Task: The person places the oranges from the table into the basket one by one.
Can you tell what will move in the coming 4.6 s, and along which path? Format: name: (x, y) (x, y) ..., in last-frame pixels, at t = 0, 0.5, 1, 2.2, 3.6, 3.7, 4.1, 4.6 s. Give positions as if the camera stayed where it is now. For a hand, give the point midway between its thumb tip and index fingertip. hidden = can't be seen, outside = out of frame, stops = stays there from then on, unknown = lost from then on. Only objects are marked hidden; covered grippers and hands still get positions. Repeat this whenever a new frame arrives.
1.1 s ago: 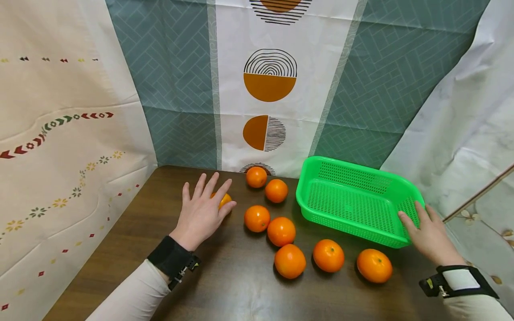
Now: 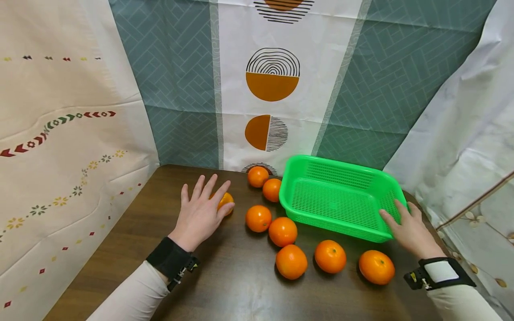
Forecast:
green plastic basket: (343, 198) (327, 195) (313, 193) (291, 190) stops
orange: (259, 218) (259, 218) (255, 224) (250, 242) (203, 296) stops
left hand: (228, 194) (226, 196) (223, 196) (219, 200) (224, 203) (229, 207) (250, 253) (245, 233)
right hand: (388, 206) (372, 202) (357, 200) (335, 196) (334, 197) (333, 197) (331, 196) (314, 202)

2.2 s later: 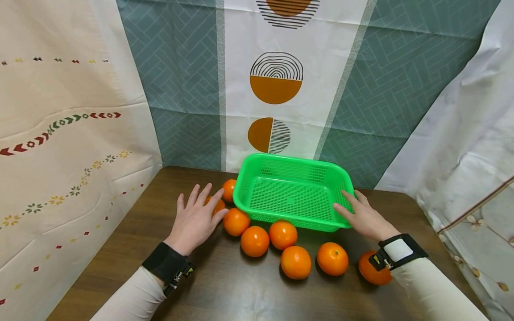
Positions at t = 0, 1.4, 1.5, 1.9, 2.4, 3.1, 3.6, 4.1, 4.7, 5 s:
orange: (255, 242) (216, 288) (216, 288) (216, 288) (216, 288) (216, 288) (216, 288) (216, 288) (212, 310) (219, 308)
left hand: (222, 201) (227, 204) (232, 208) (253, 253) (248, 234) (235, 221) (228, 214) (220, 214) stops
right hand: (338, 198) (336, 199) (336, 199) (333, 199) (316, 204) (273, 231) (237, 262) (207, 300) (206, 306) (210, 302)

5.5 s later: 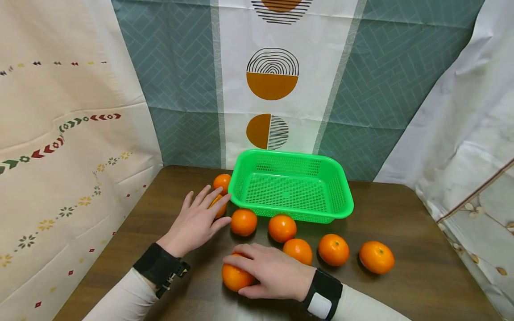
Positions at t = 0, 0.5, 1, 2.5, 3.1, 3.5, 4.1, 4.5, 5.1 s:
orange: (239, 273) (257, 246) (271, 230) (283, 185) (271, 176) (269, 174) (262, 174) (257, 176) (254, 177)
left hand: (227, 209) (232, 208) (241, 205) unknown
right hand: (228, 277) (250, 250) (264, 235) (278, 185) (266, 175) (262, 173) (255, 173) (251, 176) (248, 176)

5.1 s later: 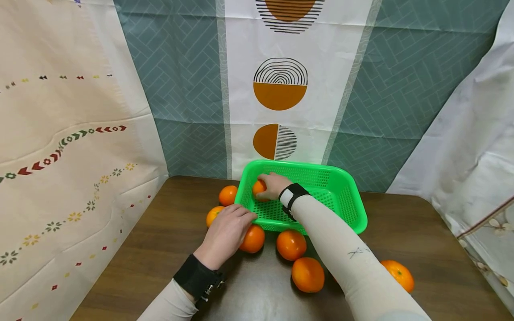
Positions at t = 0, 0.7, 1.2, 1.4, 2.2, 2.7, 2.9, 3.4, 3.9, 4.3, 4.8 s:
right hand: (255, 187) (252, 188) (252, 188) (252, 189) (256, 184) (271, 188) (277, 194) (296, 209) (311, 220) (323, 227) (342, 244)

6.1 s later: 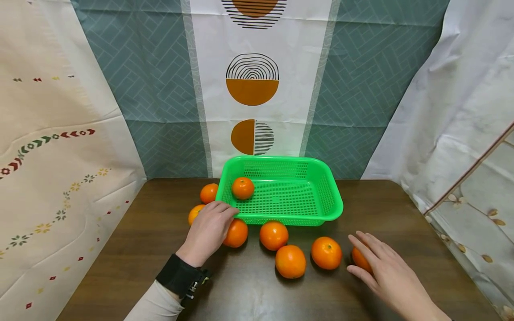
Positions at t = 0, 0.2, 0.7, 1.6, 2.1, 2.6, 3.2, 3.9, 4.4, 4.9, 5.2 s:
orange: (367, 258) (367, 258) (367, 258) (367, 256) (367, 256) (367, 255) (367, 242) (357, 226) (340, 213) (322, 205) (314, 199)
right hand: (346, 254) (348, 256) (350, 257) (353, 257) (354, 257) (354, 254) (354, 242) (346, 227) (328, 214) (311, 207) (303, 200)

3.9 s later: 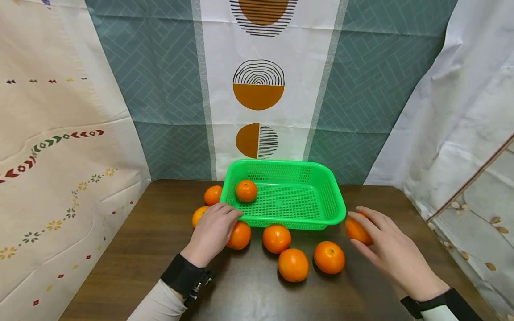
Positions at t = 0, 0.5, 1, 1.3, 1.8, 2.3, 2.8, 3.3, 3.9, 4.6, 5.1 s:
orange: (361, 229) (343, 216) (325, 208) (318, 202) (297, 200) (278, 197) (267, 200) (257, 205) (250, 207) (247, 208) (244, 209)
right hand: (350, 231) (332, 217) (315, 210) (307, 203) (287, 200) (269, 195) (257, 201) (247, 204) (242, 206) stops

